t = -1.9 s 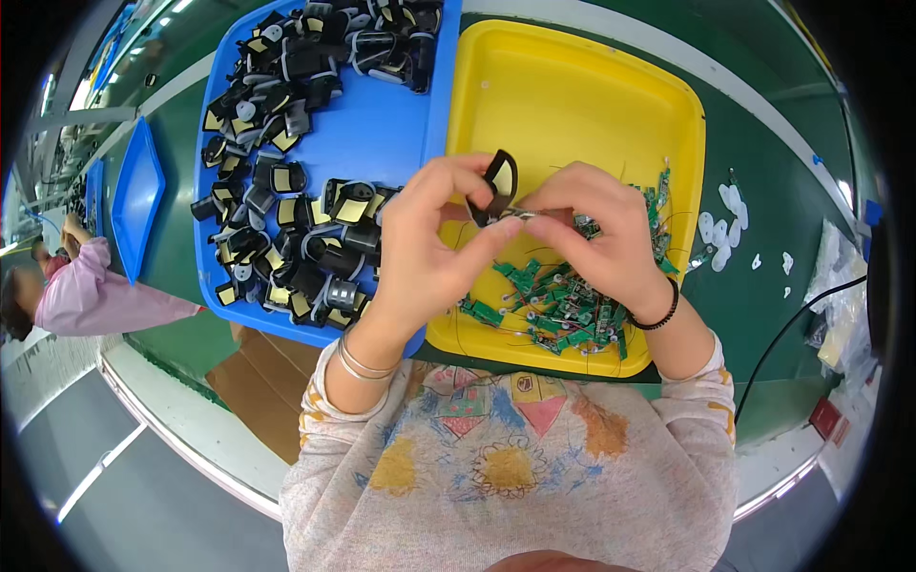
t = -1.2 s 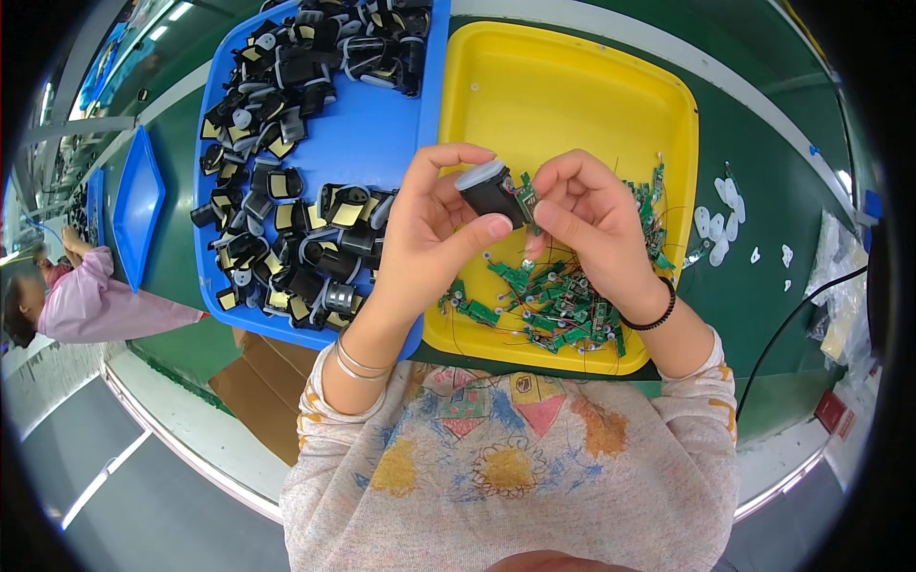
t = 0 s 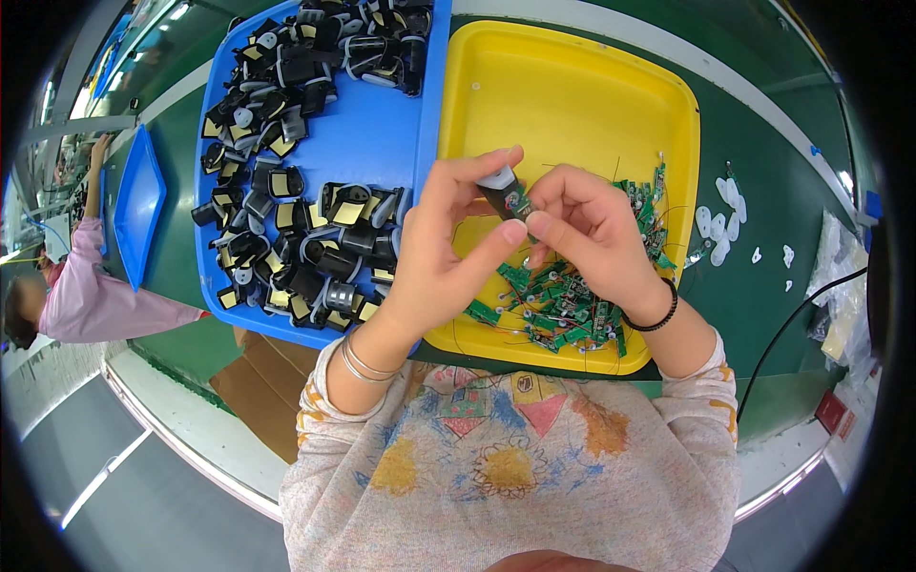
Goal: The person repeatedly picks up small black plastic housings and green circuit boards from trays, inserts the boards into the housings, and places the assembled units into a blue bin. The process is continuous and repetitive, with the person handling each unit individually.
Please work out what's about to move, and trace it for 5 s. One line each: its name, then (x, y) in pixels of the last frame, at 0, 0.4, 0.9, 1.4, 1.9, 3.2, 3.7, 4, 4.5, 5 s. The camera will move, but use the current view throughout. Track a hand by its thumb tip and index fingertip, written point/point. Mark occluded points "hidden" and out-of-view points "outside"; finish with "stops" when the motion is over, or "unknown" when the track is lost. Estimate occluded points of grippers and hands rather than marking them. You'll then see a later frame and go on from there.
black plastic housing with grey cap: (504, 193) (498, 202) (504, 102) outside hidden hidden hidden hidden hidden hidden
green circuit board with wires: (520, 206) (517, 222) (528, 118) hidden hidden hidden hidden hidden hidden hidden
black plastic housing with grey cap: hidden hidden hidden hidden (475, 171) (492, 162) (493, 162) (495, 164) (525, 178) (511, 178)
left hand: (519, 226)/(500, 160) (509, 235)/(495, 165) (466, 186)/(424, 125) (367, 166)/(354, 171) (465, 197)/(461, 151) (479, 208)/(471, 181) (476, 206)/(471, 181) (478, 209)/(475, 182) (516, 230)/(513, 192) (504, 230)/(500, 190)
right hand: (532, 225)/(530, 219) (527, 240)/(528, 224) (546, 133)/(547, 113) outside (549, 231)/(551, 210) (556, 233)/(555, 219) (556, 233)/(551, 224) (542, 225)/(539, 212) (565, 215)/(556, 169) (540, 231)/(556, 212)

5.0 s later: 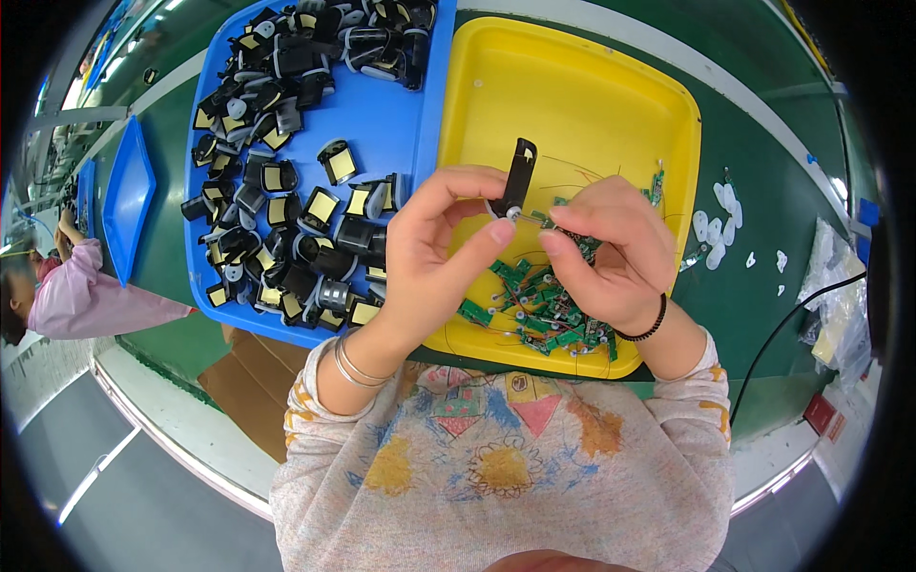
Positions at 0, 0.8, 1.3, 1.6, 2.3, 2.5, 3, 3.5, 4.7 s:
black plastic housing with grey cap: (515, 179) (513, 183) (512, 184) (511, 192) (514, 199) (493, 210) (487, 226) (489, 230) (508, 204)
green circuit board with wires: (558, 225) (562, 231) (549, 240) (544, 241) (542, 227) (534, 229) (534, 237) hidden (541, 213)
left hand: (507, 231)/(504, 190) (512, 234)/(502, 195) (507, 234)/(497, 200) (499, 234)/(493, 204) (521, 251)/(493, 218) (520, 262)/(484, 228) (508, 256)/(494, 182) (508, 256)/(493, 186) (515, 232)/(505, 161)
right hand: (544, 234)/(562, 215) (549, 228)/(562, 220) (541, 239)/(554, 233) (535, 243)/(546, 231) (532, 237)/(536, 219) (527, 239)/(523, 226) (548, 261)/(531, 233) (532, 245)/(526, 238) (544, 222)/(547, 202)

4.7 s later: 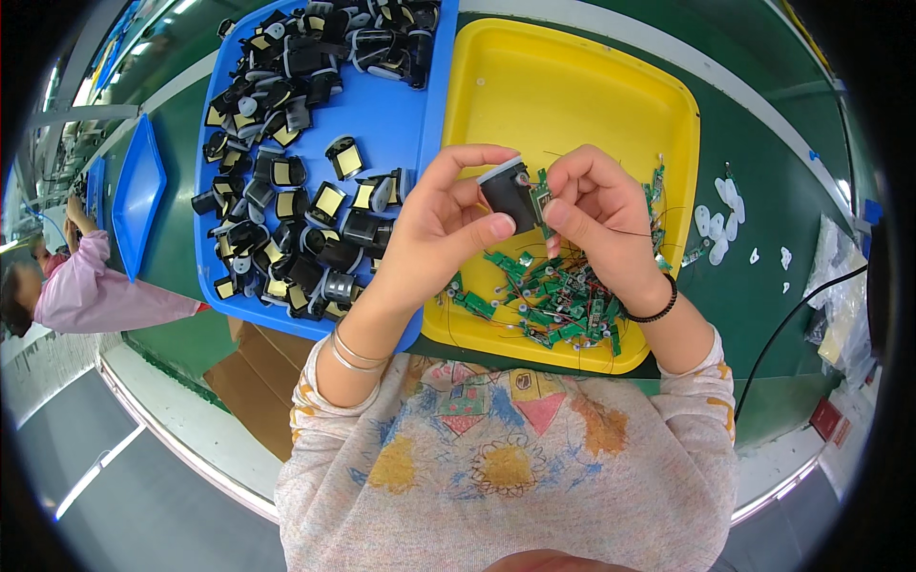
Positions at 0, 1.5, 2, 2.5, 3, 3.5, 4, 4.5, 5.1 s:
black plastic housing with grey cap: (510, 194) (487, 207) (469, 133) outside hidden hidden hidden hidden hidden
green circuit board with wires: (541, 202) (505, 231) (493, 146) hidden hidden hidden hidden hidden hidden
black plastic housing with grey cap: (345, 157) (345, 157) (345, 157) (375, 149) (421, 138) (507, 172) (493, 161) (498, 176) (491, 190)
green circuit board with wires: hidden hidden hidden hidden hidden (520, 193) (529, 199) (515, 213) (524, 208)
left hand: (516, 220)/(506, 154) (527, 249)/(522, 167) (486, 163)/(443, 108) (371, 153)/(349, 154) (438, 155)/(407, 123) (501, 211)/(501, 167) (498, 215)/(484, 173) (486, 218)/(484, 187) (511, 247)/(482, 195)
right hand: (544, 210)/(547, 191) (522, 250)/(528, 233) (514, 158)/(513, 142) outside (491, 255)/(502, 241) (529, 180)/(518, 158) (509, 216)/(541, 196) (502, 228)/(525, 209) (508, 215)/(516, 200)

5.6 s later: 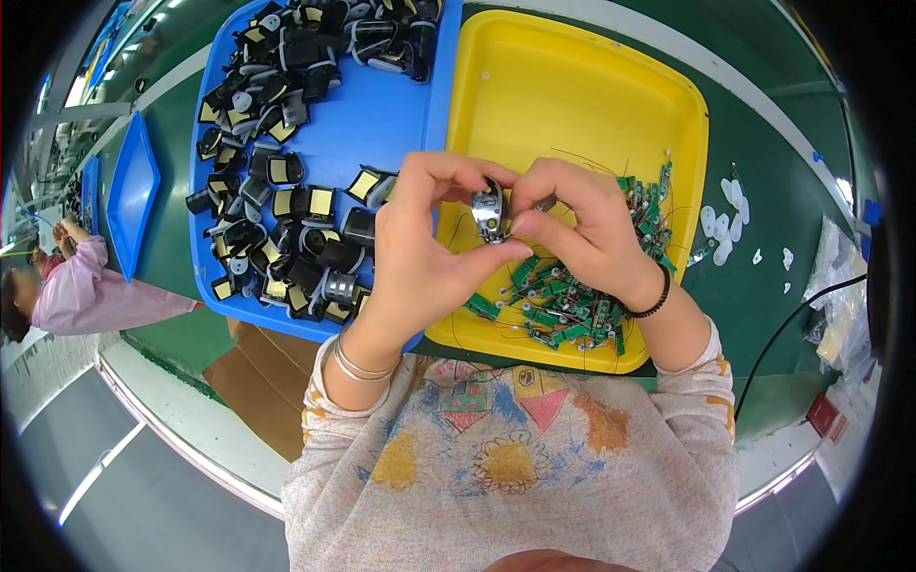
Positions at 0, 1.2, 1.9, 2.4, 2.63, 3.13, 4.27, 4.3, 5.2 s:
black plastic housing with grey cap: (491, 212) (493, 171) (474, 192) (489, 189) (496, 189) (494, 182) (465, 216) (466, 213) hidden
green circuit board with wires: (541, 206) (522, 194) (523, 202) (522, 196) (522, 199) (504, 196) (498, 239) (500, 237) hidden
left hand: (523, 245)/(479, 183) (490, 215)/(472, 162) (478, 206)/(460, 133) (466, 179)/(487, 140) (483, 188)/(490, 142) (511, 223)/(496, 150) (521, 258)/(505, 168) (521, 259)/(504, 165) (380, 192)/(359, 189)
right hand: (513, 226)/(519, 213) (532, 205)/(522, 182) (532, 214)/(530, 192) (531, 201)/(530, 183) (530, 203)/(532, 187) (516, 218)/(523, 205) (506, 241)/(506, 227) (504, 239)/(505, 225) (606, 145)/(602, 127)

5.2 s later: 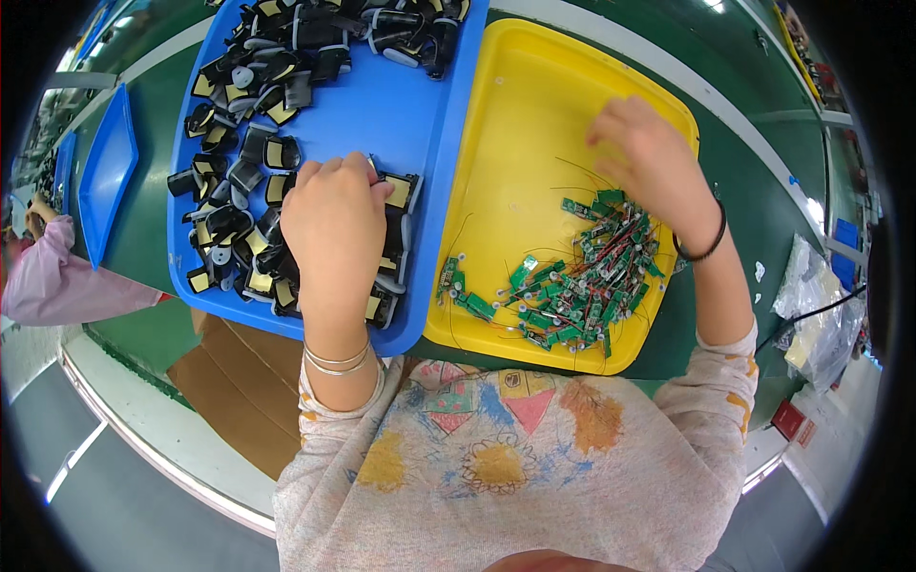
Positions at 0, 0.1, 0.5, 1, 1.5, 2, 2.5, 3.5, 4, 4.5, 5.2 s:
black plastic housing with grey cap: (369, 167) (373, 153) (365, 154) (355, 155) stops
black plastic housing with grey cap: (401, 192) (401, 192) (401, 192) (414, 177) (571, 172) (562, 185) (563, 188) (549, 206) (536, 206) (538, 206) (536, 215)
green circuit board with wires: (611, 197) (613, 197) (628, 146) (593, 165) (600, 212) (611, 232) (607, 242) (578, 219) (568, 237) (577, 244) (569, 249)
left hand: (382, 185)/(362, 180) (380, 170)/(364, 166) (382, 183)/(376, 155) (413, 180)/(402, 165) (532, 234)/(490, 142) (551, 250)/(524, 193) (554, 242)/(531, 197) (548, 269)/(521, 212) (552, 271)/(517, 211) (543, 269)/(506, 230) (537, 268)/(500, 247)
right hand: (608, 159)/(606, 142) (623, 195)/(619, 176) (606, 161)/(602, 143) (591, 158)/(558, 143) (597, 191)/(578, 180) (562, 236)/(573, 221) (556, 234)/(571, 223) (550, 229)/(554, 218) (549, 250)/(568, 233) (542, 255)/(551, 233) (543, 261)/(544, 240)

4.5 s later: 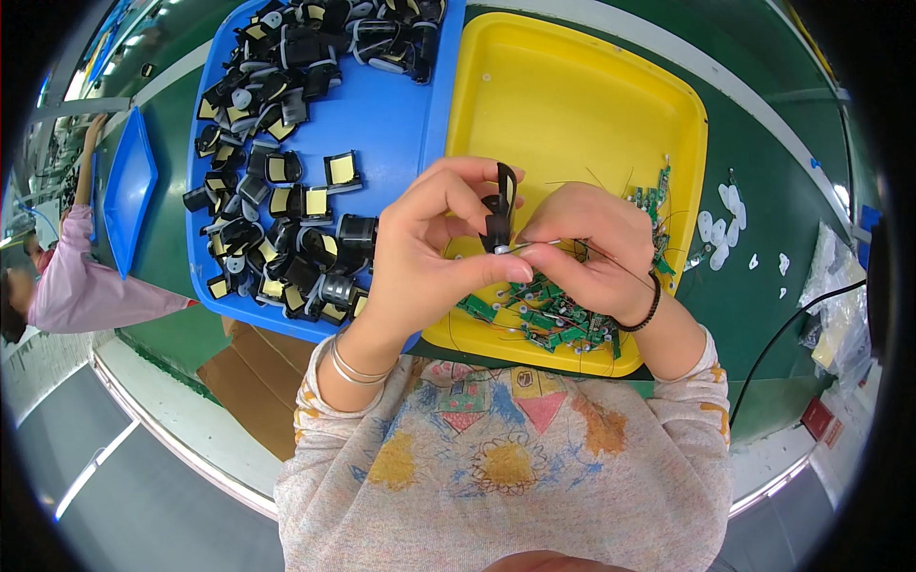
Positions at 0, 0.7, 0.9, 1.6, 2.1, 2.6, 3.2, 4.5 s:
black plastic housing with grey cap: (499, 209) (497, 220) (497, 223) (477, 209) (477, 195) (491, 192) stops
green circuit board with wires: (551, 245) (544, 251) (540, 248) (511, 228) (522, 211) (530, 201) (532, 198) (502, 218)
left hand: (526, 271)/(484, 233) (518, 270)/(476, 251) (519, 276)/(484, 247) (513, 241)/(479, 164) (478, 200)/(464, 145) (501, 222)/(479, 156) (513, 220)/(485, 158) (492, 225)/(497, 161)
right hand: (525, 256)/(531, 233) (526, 263)/(525, 241) (528, 257)/(524, 243) (522, 227)/(518, 213) (532, 224)/(530, 204) (544, 212)/(537, 192) (547, 211)/(543, 189) (522, 234)/(524, 221)

